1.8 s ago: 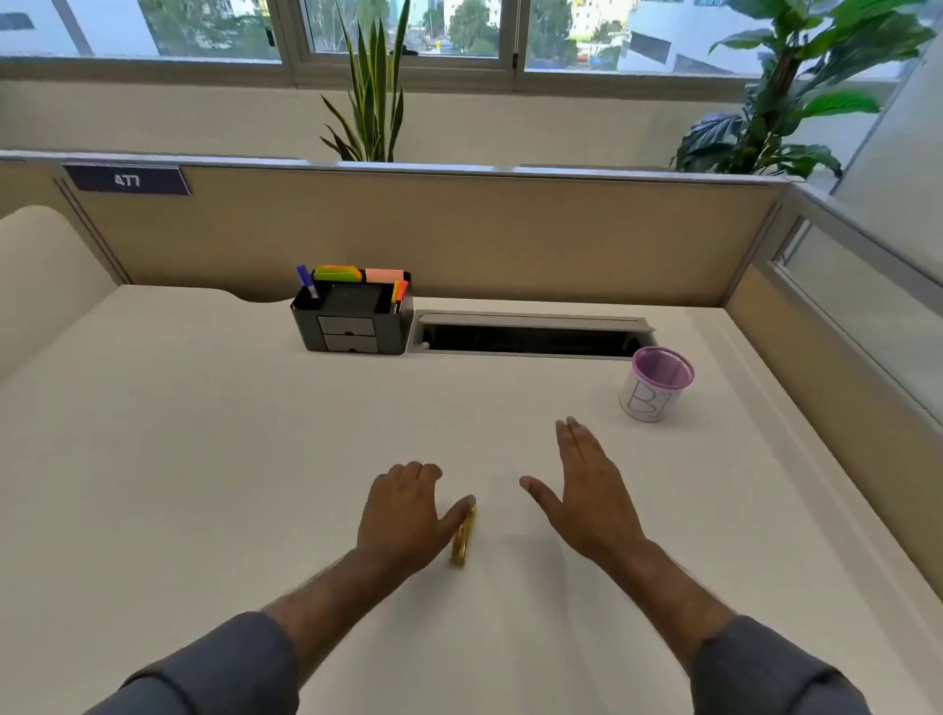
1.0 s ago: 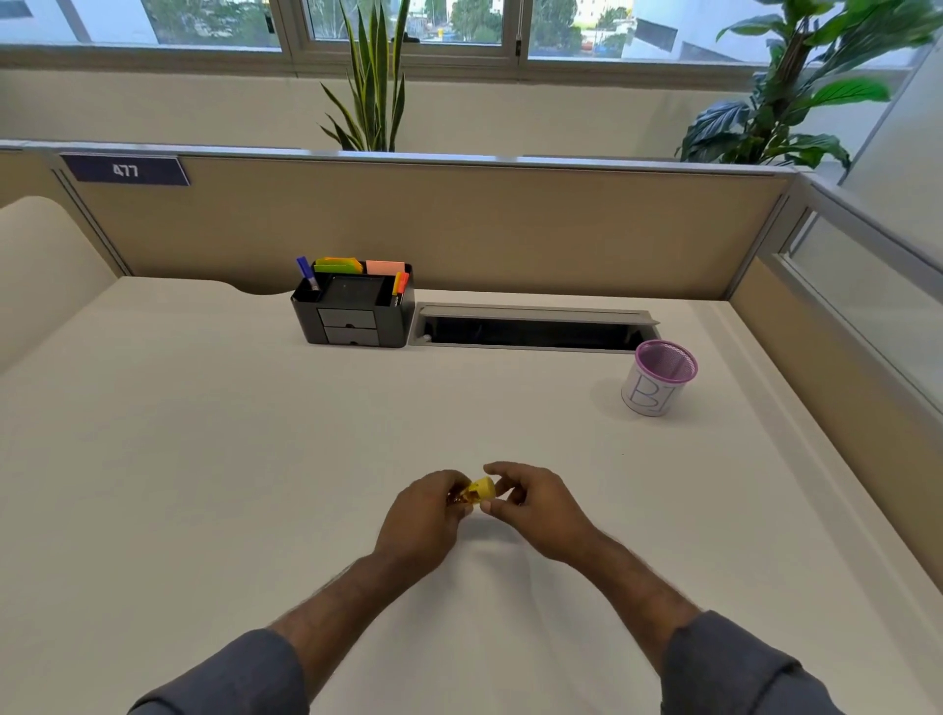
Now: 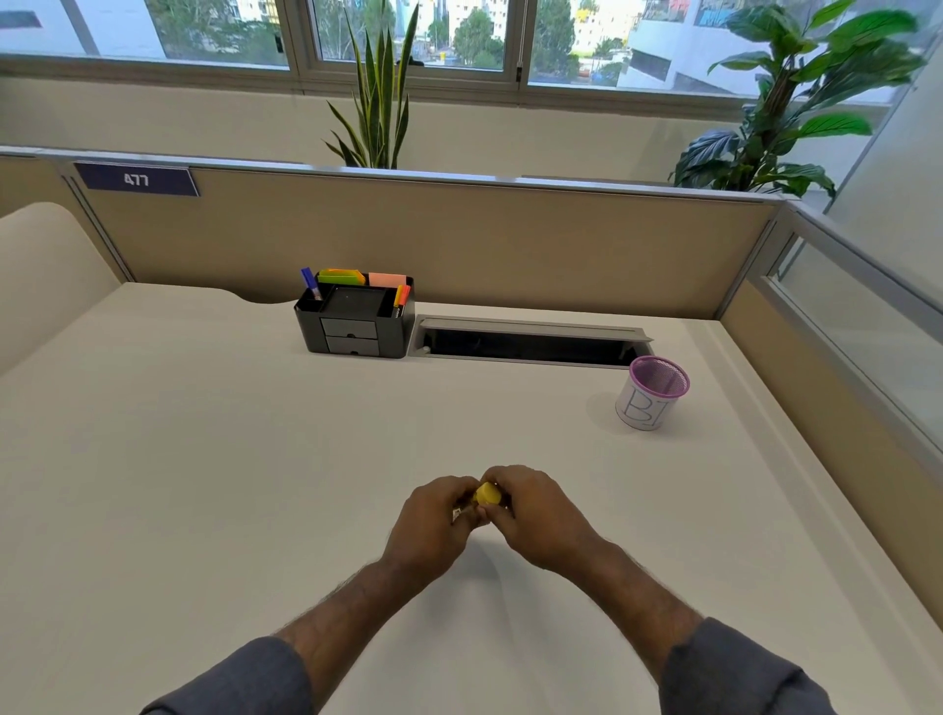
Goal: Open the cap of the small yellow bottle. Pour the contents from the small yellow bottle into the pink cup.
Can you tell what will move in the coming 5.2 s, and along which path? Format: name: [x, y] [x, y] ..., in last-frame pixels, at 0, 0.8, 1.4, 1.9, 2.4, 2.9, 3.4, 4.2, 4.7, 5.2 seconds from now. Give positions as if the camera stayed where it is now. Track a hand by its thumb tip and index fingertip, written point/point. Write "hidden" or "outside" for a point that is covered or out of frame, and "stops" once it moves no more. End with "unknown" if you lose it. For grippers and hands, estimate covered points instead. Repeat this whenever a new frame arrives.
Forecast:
small clear yellow bottle: [470, 503] [471, 505] [463, 501] [470, 500] [507, 475] [593, 420] [692, 372] [678, 369] stops
yellow bottle cap: [488, 494] [497, 486] [518, 510] [504, 520] stops
left hand: [486, 506]/[489, 504] [476, 516]/[478, 503] [470, 513]/[468, 494] [480, 514]/[474, 492] [518, 490]/[510, 464] [457, 473]/[435, 439] [468, 492]/[446, 450] stops
right hand: [488, 499]/[486, 502] [492, 499]/[491, 481] [512, 521]/[512, 503] [505, 522]/[511, 487] [507, 497]/[503, 463] [593, 439]/[596, 411] [706, 379]/[689, 365] [699, 373]/[680, 359] [702, 367]/[679, 354] [697, 372]/[682, 362]

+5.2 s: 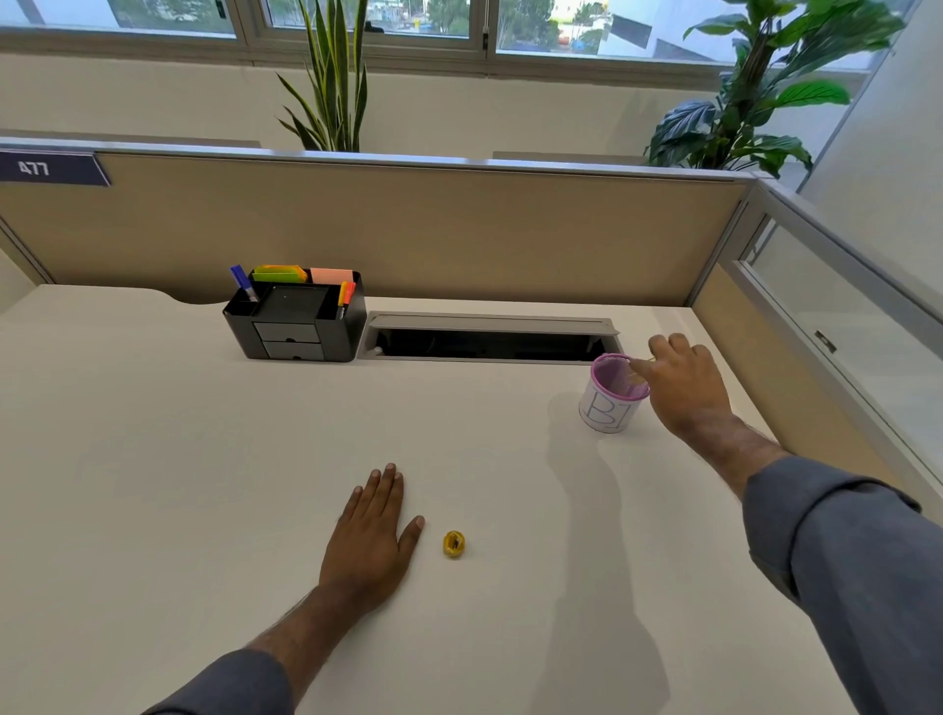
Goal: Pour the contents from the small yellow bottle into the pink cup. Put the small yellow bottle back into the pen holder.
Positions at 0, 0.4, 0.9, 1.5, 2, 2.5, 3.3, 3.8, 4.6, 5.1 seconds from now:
small clear yellow bottle: [637, 373] [661, 366] [644, 377] [590, 393] [471, 413] [417, 432] [409, 441] [394, 428] [294, 347] [282, 297]
yellow bottle cap: [454, 544] [454, 544] [454, 544] [437, 487] [395, 427] [377, 434] [381, 439] [368, 425] [262, 348] [258, 294]
left hand: [414, 514]/[389, 467] [415, 514]/[391, 467] [473, 568]/[455, 500] [444, 496]/[439, 469] [404, 446]/[400, 417] [382, 461]/[375, 418] [387, 461]/[385, 422] [373, 446]/[372, 408] [263, 364]/[262, 330] [257, 303]/[257, 273]
right hand: [660, 374]/[645, 362] [665, 382]/[658, 353] [639, 390]/[641, 364] [591, 405]/[584, 375] [498, 413]/[472, 399] [440, 422]/[415, 416] [426, 407]/[418, 442] [409, 396]/[402, 432] [318, 356]/[322, 342] [301, 303]/[307, 294]

